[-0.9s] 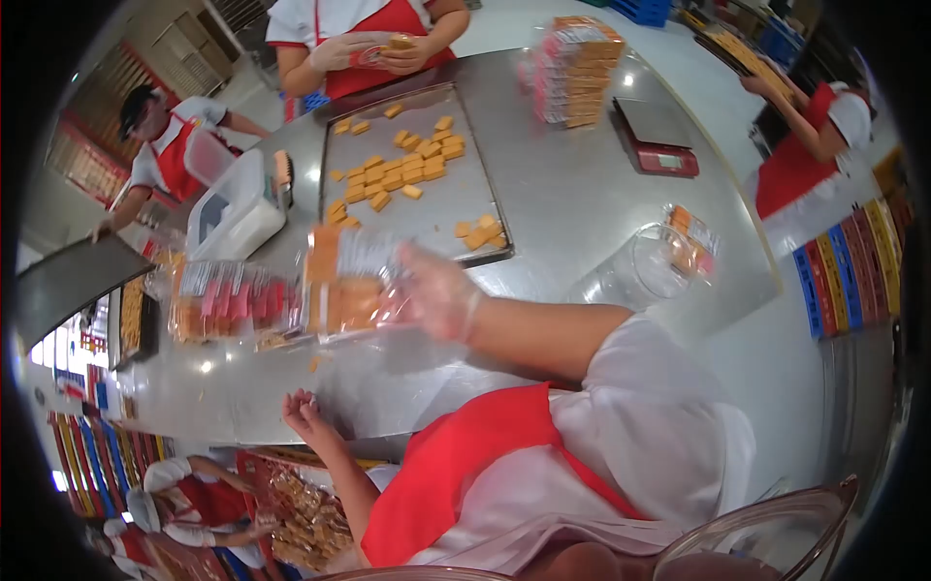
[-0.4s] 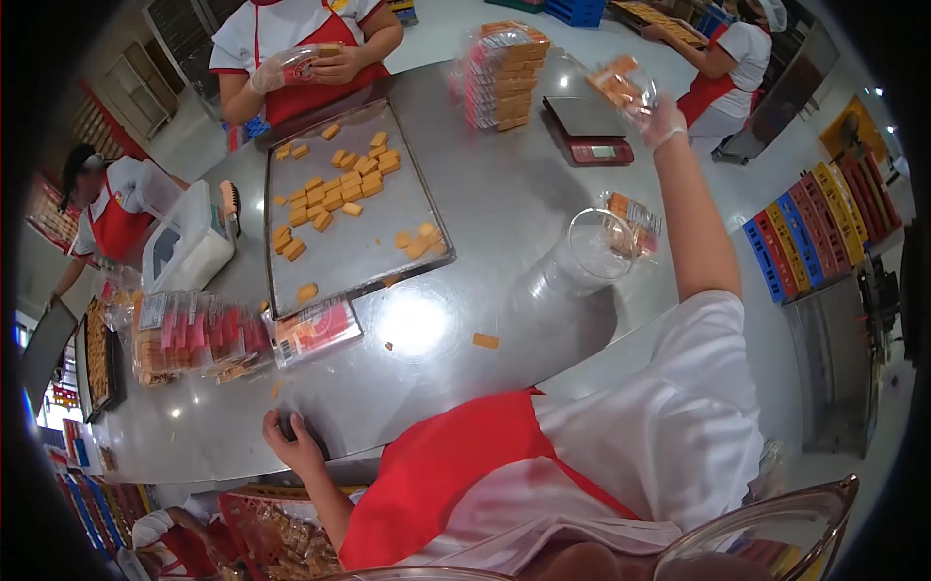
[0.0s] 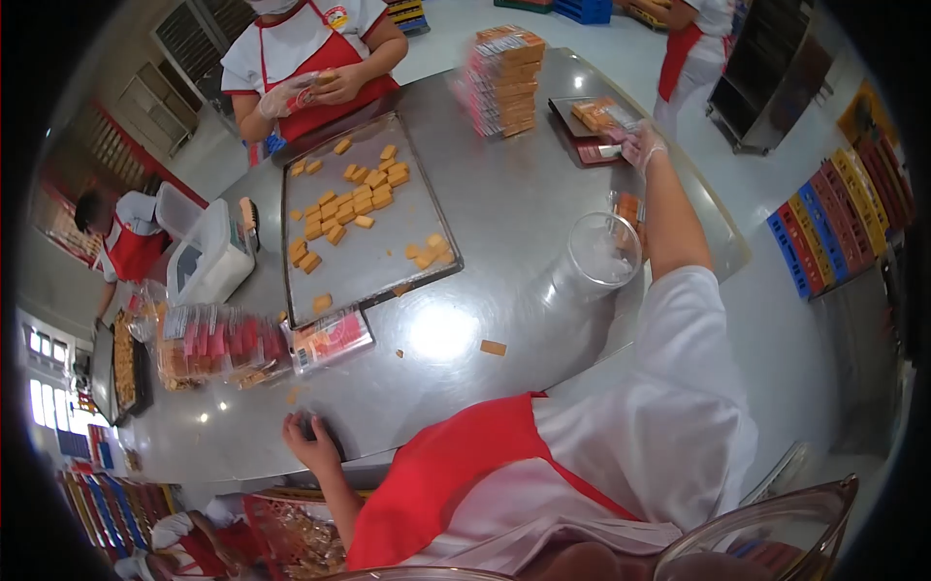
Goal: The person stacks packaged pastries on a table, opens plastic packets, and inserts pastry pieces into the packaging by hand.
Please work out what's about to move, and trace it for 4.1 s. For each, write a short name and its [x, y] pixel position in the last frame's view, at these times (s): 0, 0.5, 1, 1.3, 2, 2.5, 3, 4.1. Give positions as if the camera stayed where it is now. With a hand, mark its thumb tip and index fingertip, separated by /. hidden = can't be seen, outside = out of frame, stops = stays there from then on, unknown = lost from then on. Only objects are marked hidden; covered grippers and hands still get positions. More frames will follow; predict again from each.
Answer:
clear plastic packet of pastries: [602, 119] [604, 114] [604, 114] [604, 114] [604, 114] [600, 112] [599, 103] [382, 391]
left hand: [313, 421]/[299, 416] [318, 418]/[305, 415] [322, 417]/[310, 415] [322, 417]/[310, 416] [319, 417]/[309, 416] [319, 416]/[307, 412] [318, 420]/[305, 413] [381, 408]/[366, 393]
right hand: [652, 120]/[638, 129] [686, 163]/[683, 166] [674, 159]/[671, 160] [666, 151]/[659, 158] [660, 136]/[656, 157] [624, 112]/[630, 134] [618, 82]/[618, 92] [398, 409]/[364, 394]

